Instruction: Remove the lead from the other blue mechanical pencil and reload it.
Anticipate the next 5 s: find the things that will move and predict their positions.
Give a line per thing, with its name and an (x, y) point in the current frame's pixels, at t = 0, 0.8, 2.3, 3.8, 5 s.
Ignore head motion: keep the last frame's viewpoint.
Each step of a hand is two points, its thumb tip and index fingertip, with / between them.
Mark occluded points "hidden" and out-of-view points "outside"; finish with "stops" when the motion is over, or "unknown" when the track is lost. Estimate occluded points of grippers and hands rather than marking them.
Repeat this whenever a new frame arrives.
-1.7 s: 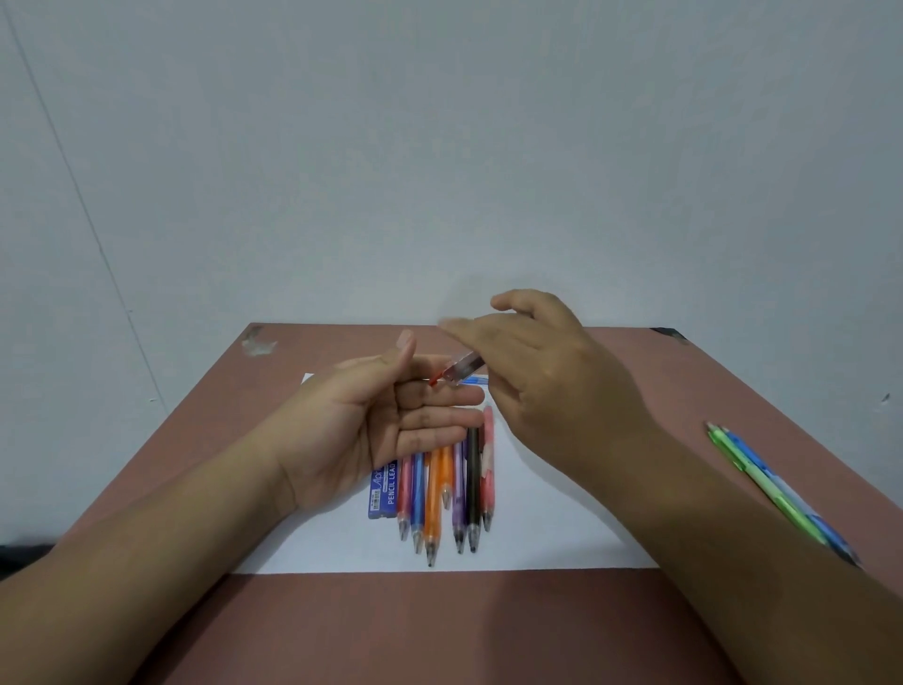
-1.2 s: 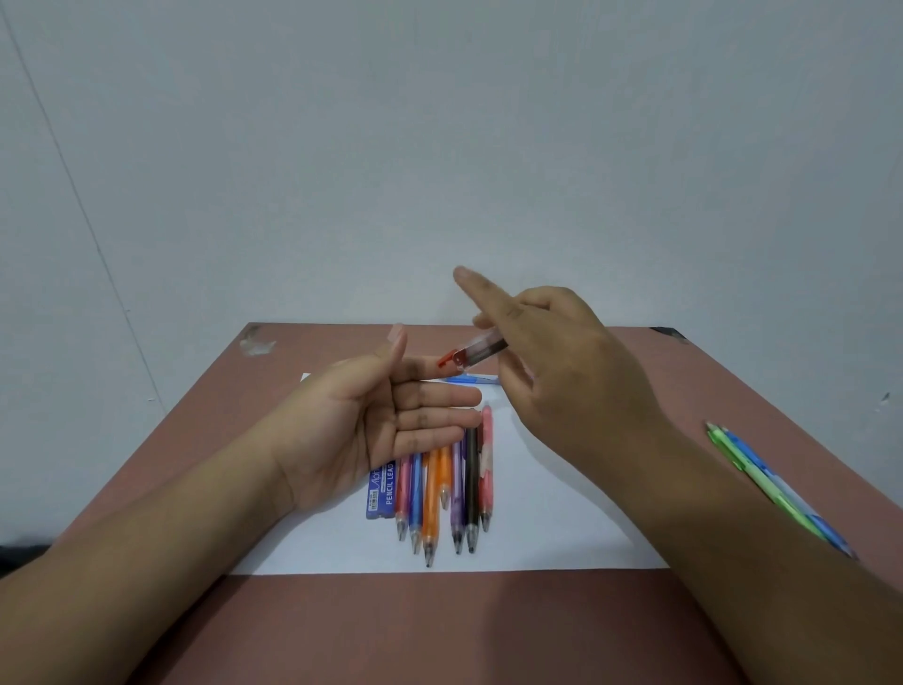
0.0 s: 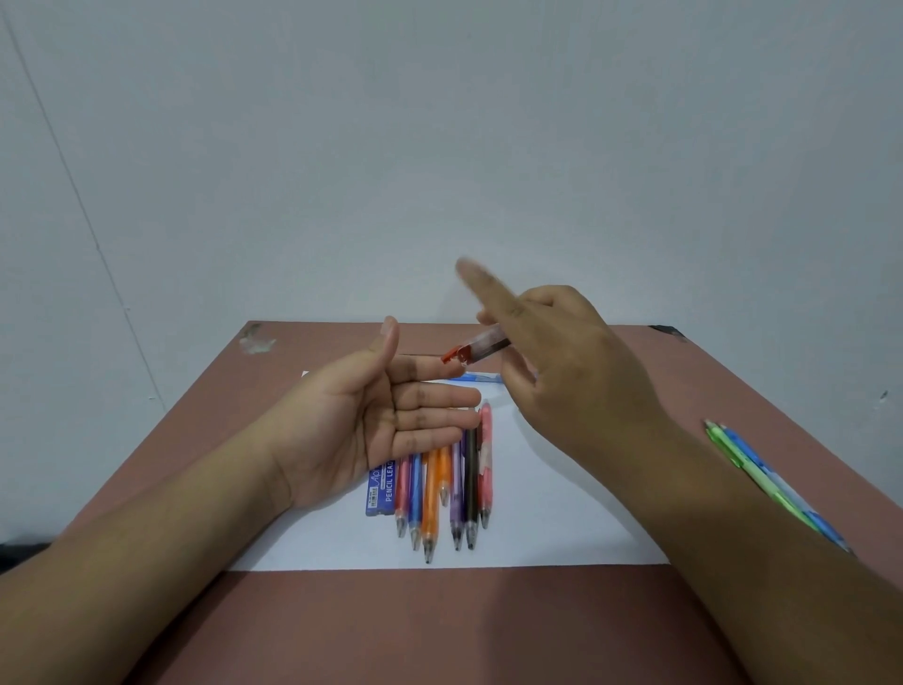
clear lead case with red cap: (492, 339) (495, 337) (486, 323) (480, 341) (474, 366)
right hand: (514, 342)/(469, 265) (506, 346)/(486, 246) (503, 335)/(444, 249) (508, 351)/(446, 265) (516, 359)/(467, 326)

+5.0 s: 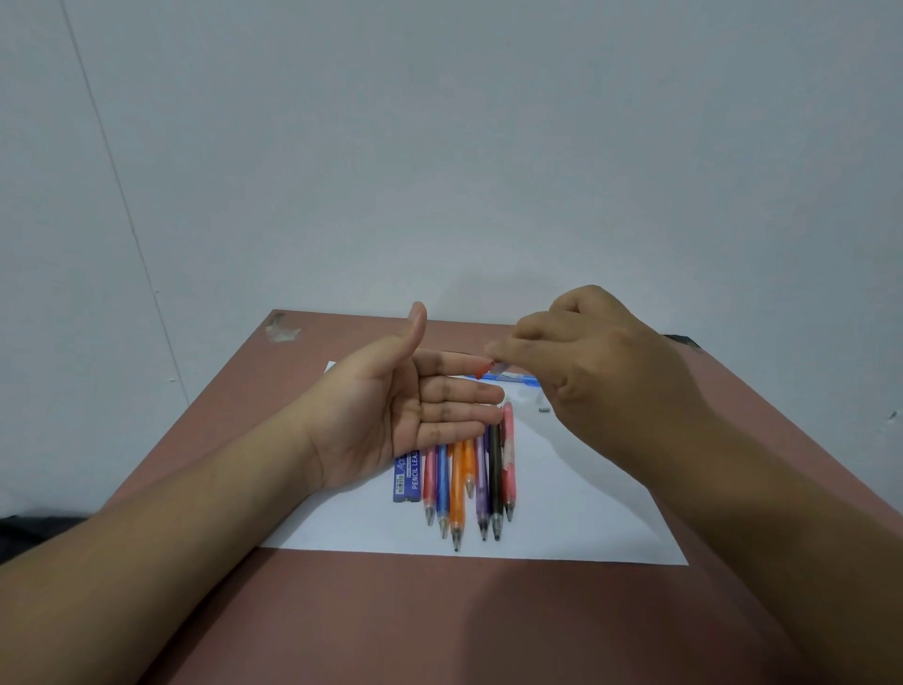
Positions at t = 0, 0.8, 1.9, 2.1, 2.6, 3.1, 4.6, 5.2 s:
clear lead case with red cap: (504, 364) (498, 348) (518, 359) (506, 365) (517, 353) (520, 359) (524, 369) (542, 367)
left hand: (425, 310)/(486, 373) (426, 310)/(487, 372) (427, 311)/(486, 377) (427, 312)/(488, 377) (428, 310)/(488, 377) (431, 323)/(484, 377) (463, 370)/(472, 383) (448, 353)/(455, 374)
right hand: (544, 360)/(500, 325) (539, 373)/(494, 325) (517, 356)/(551, 237) (541, 365)/(472, 329) (525, 351)/(535, 232) (516, 358)/(506, 274) (520, 373)/(504, 305) (536, 372)/(518, 317)

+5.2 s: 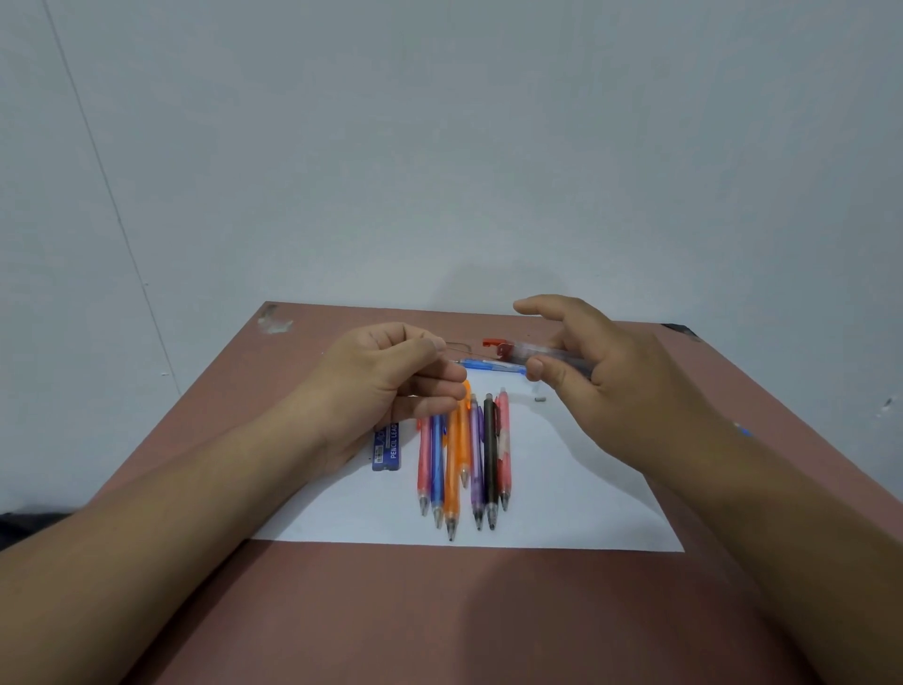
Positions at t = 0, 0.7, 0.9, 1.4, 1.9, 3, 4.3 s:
clear lead case with red cap: (536, 354) (549, 359) (556, 361) (535, 382) (535, 387) (556, 370) (560, 466)
thin pencil lead: (464, 346) (466, 352) (482, 352) (529, 419) (527, 408) (504, 374) (502, 379)
left hand: (441, 342)/(449, 364) (430, 340)/(436, 359) (436, 338)/(440, 357) (491, 396)/(483, 405) (486, 386)/(480, 395) (458, 354)/(452, 368) (469, 365)/(461, 364)
right hand: (530, 360)/(512, 304) (555, 359)/(539, 324) (556, 352)/(541, 342) (531, 377)/(529, 354) (532, 374)/(526, 352) (552, 359)/(563, 306) (532, 391)/(531, 383)

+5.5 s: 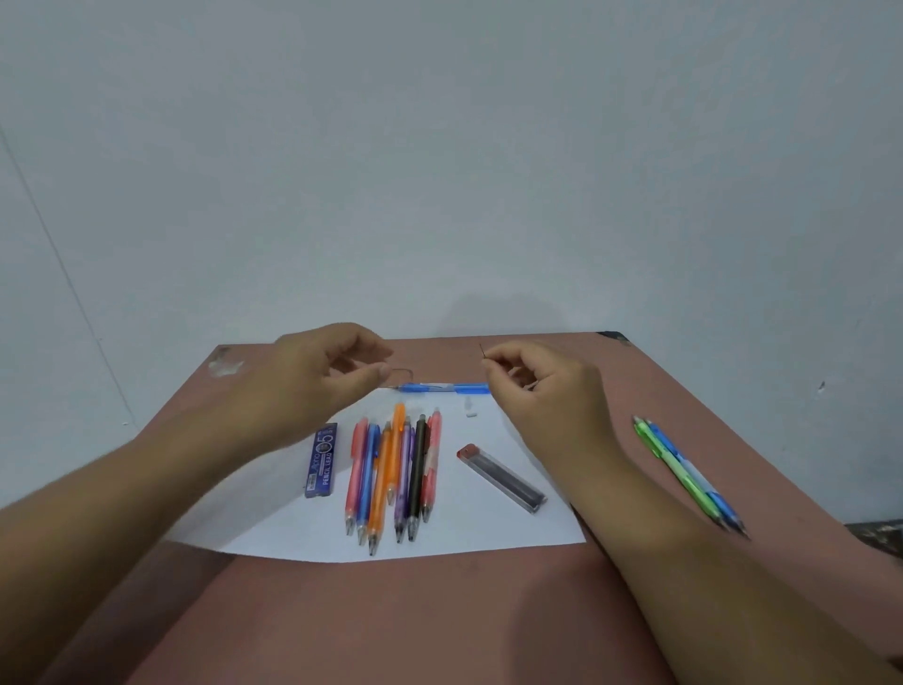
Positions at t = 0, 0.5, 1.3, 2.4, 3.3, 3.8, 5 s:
blue mechanical pencil: (442, 387) (450, 389) (366, 358) (376, 345) (375, 351) (375, 355) (381, 358)
thin pencil lead: (483, 352) (513, 331) (504, 333) (405, 304) (399, 317) (405, 313) (418, 303)
left hand: (394, 363)/(396, 352) (449, 376)/(447, 372) (371, 359)/(372, 349) (378, 354)/(376, 341) (385, 360)/(385, 343) (386, 362)/(387, 349) (391, 366)/(392, 351)
right hand: (497, 365)/(484, 363) (520, 345)/(513, 347) (501, 352)/(495, 342) (394, 325)/(383, 315) (399, 330)/(392, 319) (403, 329)/(396, 317) (413, 320)/(406, 311)

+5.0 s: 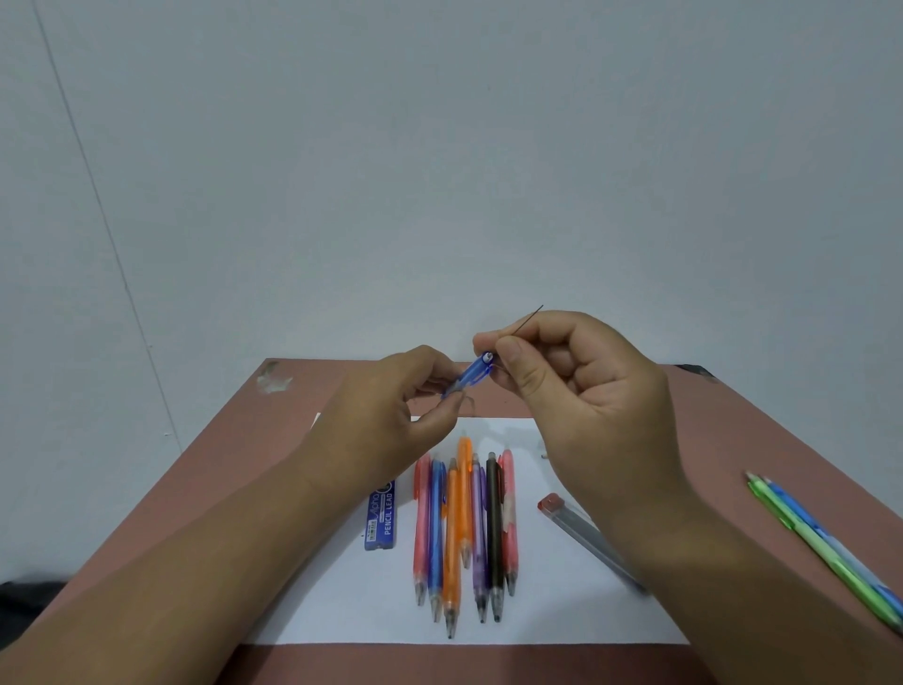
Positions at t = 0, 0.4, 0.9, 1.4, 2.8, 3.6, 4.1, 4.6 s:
thin pencil lead: (519, 326) (521, 325) (502, 337) hidden hidden hidden hidden hidden
small white pencil eraser: (545, 456) (545, 456) (545, 456) (545, 456) (507, 370) (519, 384) stops
left hand: (465, 397)/(469, 379) (466, 397)/(470, 378) (466, 398)/(472, 382) (459, 393)/(462, 382) (448, 391)/(446, 383) (440, 388)/(441, 378) stops
right hand: (515, 347)/(502, 336) (517, 344)/(505, 335) (502, 361)/(494, 344) (539, 333)/(528, 316) (524, 372)/(523, 379) (527, 382)/(526, 393) (524, 383)/(519, 395) (536, 429)/(535, 426)

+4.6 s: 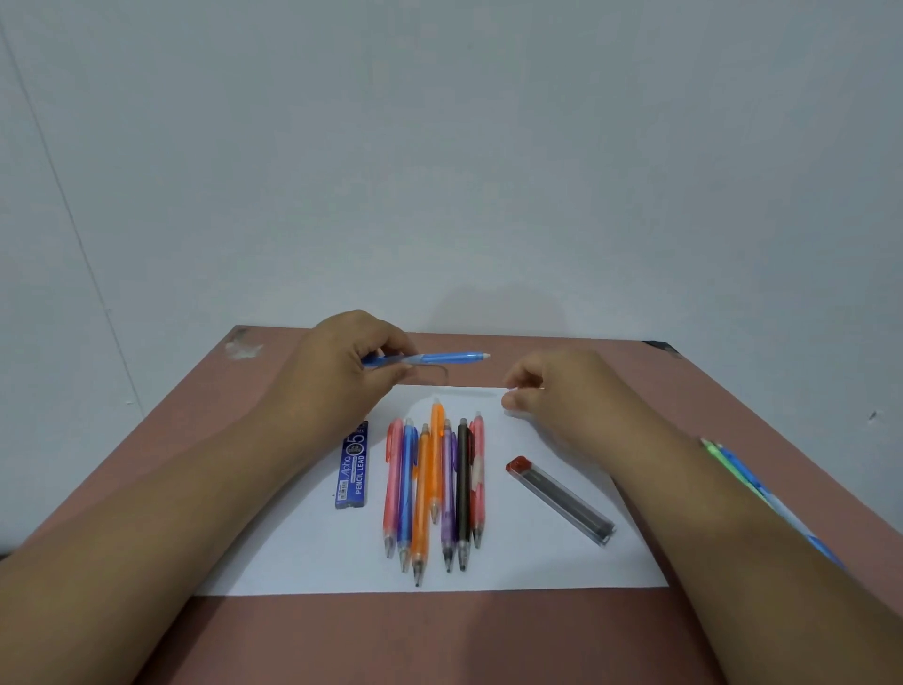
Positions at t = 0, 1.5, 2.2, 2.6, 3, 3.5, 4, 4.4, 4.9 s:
blue mechanical pencil: (416, 359) (420, 360) (489, 355) (563, 346) stops
small clear pencil cap: (511, 403) (498, 351) (553, 311) (622, 295) (629, 304) stops
left hand: (410, 361)/(413, 350) (418, 364)/(421, 354) (459, 364)/(466, 370) (432, 297)/(511, 393) (430, 296)/(512, 404) (430, 301)/(510, 399) (431, 304)/(511, 400) stops
right hand: (507, 396)/(506, 394) (501, 349)/(495, 344) (525, 308)/(507, 316) (617, 284)/(591, 308) (616, 298)/(614, 319) stops

